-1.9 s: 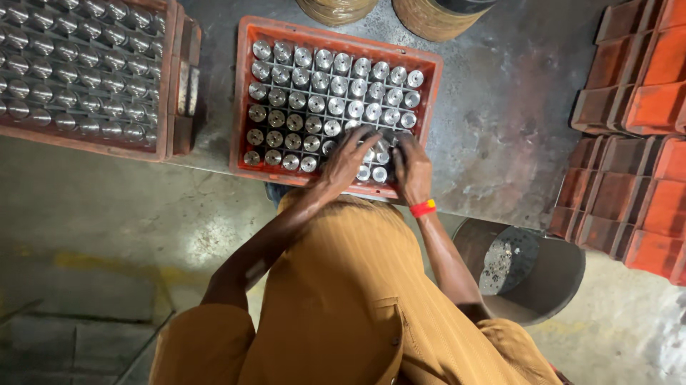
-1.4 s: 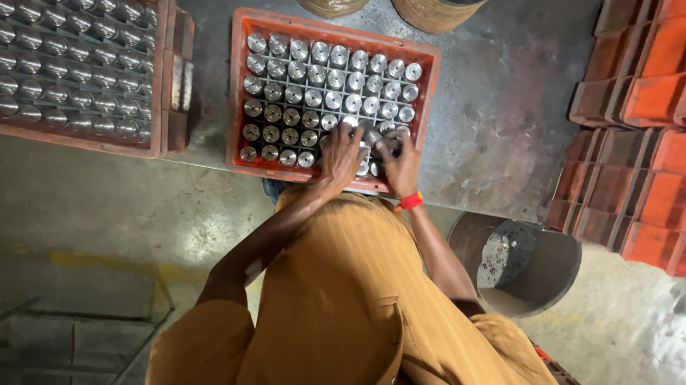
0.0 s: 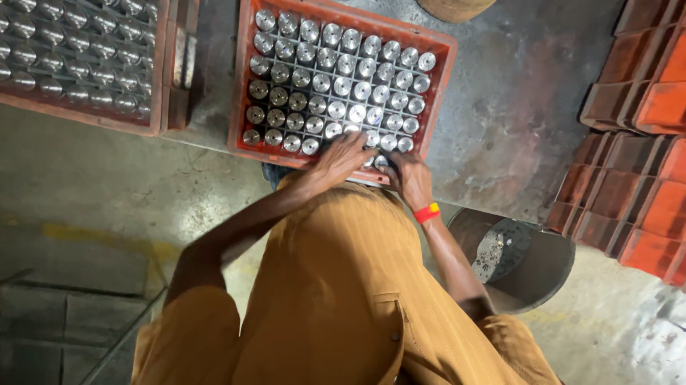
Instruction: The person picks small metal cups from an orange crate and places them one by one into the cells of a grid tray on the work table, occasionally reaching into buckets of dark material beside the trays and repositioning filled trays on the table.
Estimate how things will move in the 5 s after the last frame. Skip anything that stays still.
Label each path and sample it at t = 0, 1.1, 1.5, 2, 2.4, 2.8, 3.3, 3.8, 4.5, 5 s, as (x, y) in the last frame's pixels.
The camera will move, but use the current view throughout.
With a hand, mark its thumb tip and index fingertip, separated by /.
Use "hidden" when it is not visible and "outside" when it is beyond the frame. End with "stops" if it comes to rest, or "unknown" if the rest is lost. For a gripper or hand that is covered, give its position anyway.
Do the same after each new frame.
shiny metal cylinder: hidden (397, 163) (401, 160) (408, 177) (405, 160) (400, 167) stops
shiny metal cylinder: (421, 83) (421, 83) (421, 83) (421, 83) (421, 83) (421, 83) (421, 83) (421, 83) (409, 65) (418, 80)
left hand: (361, 163)/(372, 152) (382, 149)/(390, 140) (403, 138)/(401, 136) (402, 142)/(402, 130) (402, 138)/(391, 141) (413, 105)/(408, 88) (419, 88)/(414, 75) (411, 107)/(414, 94) (414, 75)/(403, 63) (415, 85)/(423, 71)
right hand: (384, 168)/(388, 158) (399, 173)/(392, 161) (399, 165)/(392, 155) (391, 177)/(400, 165) (401, 161)/(406, 152) (399, 123)/(414, 107) (429, 129)/(439, 124) (392, 143)/(403, 123) (414, 143)/(423, 135) (411, 142)/(418, 132)

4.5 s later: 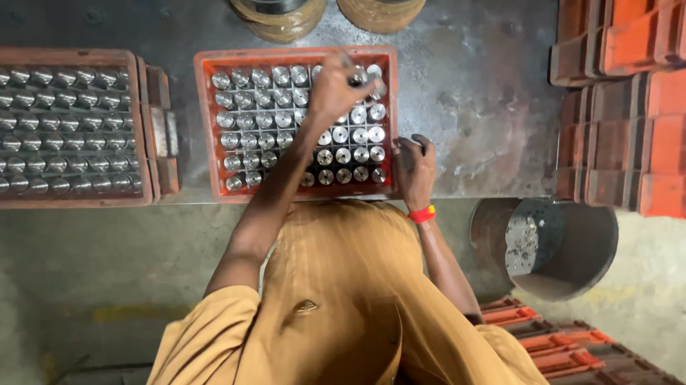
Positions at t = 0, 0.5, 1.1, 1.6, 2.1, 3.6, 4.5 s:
shiny metal cylinder: (362, 80) (373, 91) stops
handful of small dark metal rings: hidden hidden hidden outside outside (290, 183) (261, 189)
left hand: (378, 87)/(365, 79) (381, 96)/(385, 81) (249, 150)/(241, 137) (260, 169)/(246, 164) (265, 172)/(255, 170) (291, 168)/(308, 161) (243, 176)/(255, 173)
right hand: (396, 149)/(402, 139) (393, 149)/(397, 137) (377, 126)/(386, 91) outside outside (258, 181)/(260, 178) (284, 176)/(283, 169)

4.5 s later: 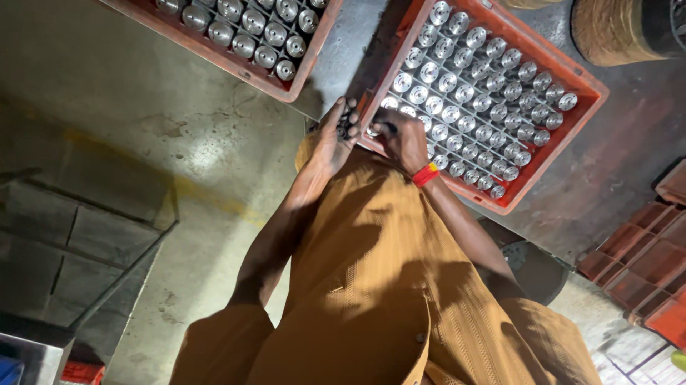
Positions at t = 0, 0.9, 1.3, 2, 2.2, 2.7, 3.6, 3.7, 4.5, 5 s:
handful of small dark metal rings: (347, 123) (373, 124) (355, 122) (372, 118) (364, 122) (355, 108) (357, 102) (366, 106) (345, 109) (361, 127)
left hand: (339, 101)/(351, 104) (379, 107)/(379, 122) (353, 98)/(365, 113) (383, 105)/(385, 115) (368, 100)/(373, 107) (367, 97)/(374, 85) (366, 86)/(374, 75) (376, 92)/(378, 73) (345, 87)/(361, 83) (367, 112)/(374, 116)
right hand: (378, 125)/(380, 117) (381, 128)/(382, 110) (410, 95)/(418, 88) (383, 121)/(383, 107) (408, 85)/(414, 82) (413, 56)/(417, 45) (418, 38)/(421, 27) (391, 83)/(383, 72) outside (395, 129)/(400, 118)

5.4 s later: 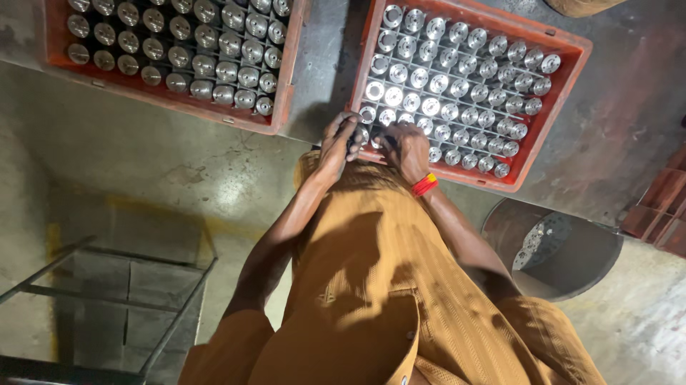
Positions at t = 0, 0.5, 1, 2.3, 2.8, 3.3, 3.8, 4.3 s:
handful of small dark metal rings: (352, 136) (364, 140) (364, 133) (354, 128) (365, 125) (344, 124) (373, 111) (419, 18)
left hand: (356, 121)/(360, 120) (368, 122)/(379, 122) (370, 119)/(374, 121) (350, 105)/(358, 113) (367, 109)/(371, 101) (327, 97)/(356, 91) (337, 82)/(365, 68) (323, 96)/(335, 78)
right hand: (377, 140)/(384, 135) (394, 127)/(396, 117) (392, 117)/(393, 108) (400, 66)/(408, 61) (391, 97)/(400, 103) (404, 29)/(420, 26) (371, 119)/(373, 105) (410, 8)/(420, 5)

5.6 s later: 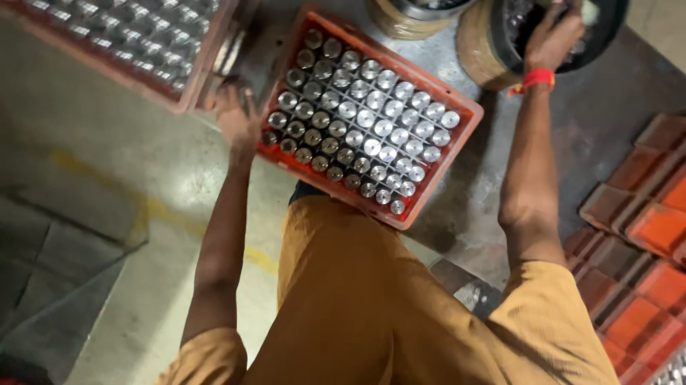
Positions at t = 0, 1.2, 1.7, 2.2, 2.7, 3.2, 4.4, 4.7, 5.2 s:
handful of small dark metal rings: (557, 15) (307, 164) (300, 147) (309, 171) (293, 159) (316, 158) (306, 146) (303, 142) (321, 141)
left hand: (262, 82)/(230, 69) (322, 147)/(344, 158) (298, 129)/(308, 139) (316, 157)/(317, 171) (294, 136)/(299, 149) (323, 133)/(324, 125) (309, 128)/(313, 135) (308, 124)/(317, 125) (328, 134)/(333, 117)
right hand: outside (298, 147)/(302, 144) (337, 169)/(341, 166) (329, 167)/(331, 154) (335, 149)/(340, 147) (320, 156)/(327, 151) (360, 111)/(367, 111) (357, 104)/(364, 101) (328, 142)/(327, 135)

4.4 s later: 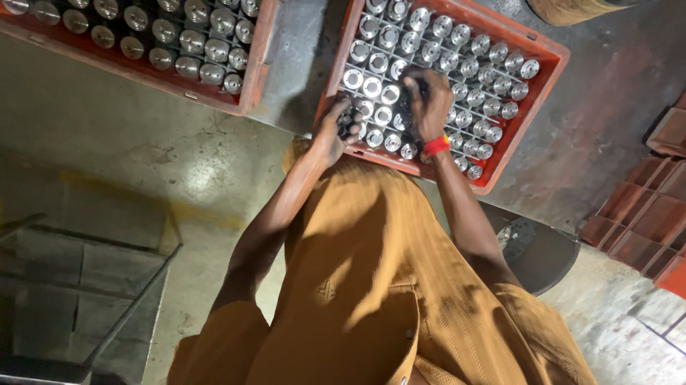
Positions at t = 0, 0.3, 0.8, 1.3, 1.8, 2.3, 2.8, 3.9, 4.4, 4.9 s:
shiny metal cylinder: (343, 103) (343, 103) (343, 103) (343, 103) (343, 103) (343, 103) (344, 95) (278, 138) (277, 139) (340, 110)
handful of small dark metal rings: (346, 121) (343, 117) (363, 112) (328, 125) (317, 131) (393, 109) (397, 116) hidden hidden hidden
left hand: (346, 101)/(352, 107) (347, 97)/(354, 96) (370, 104)/(370, 83) (324, 104)/(331, 104) (310, 110)/(321, 120) (342, 114)/(345, 78) (344, 97)/(349, 66) (295, 137)/(267, 117) (299, 134)/(274, 116) (344, 118)/(332, 87)
right hand: (403, 72)/(411, 71) (401, 65)/(406, 60) (373, 113)/(368, 105) (425, 57)/(431, 52) (414, 22)/(424, 16) (383, 103)/(384, 93) (388, 113)/(388, 102) (355, 93)/(349, 90) (365, 92)/(370, 90) (377, 82)/(370, 76)

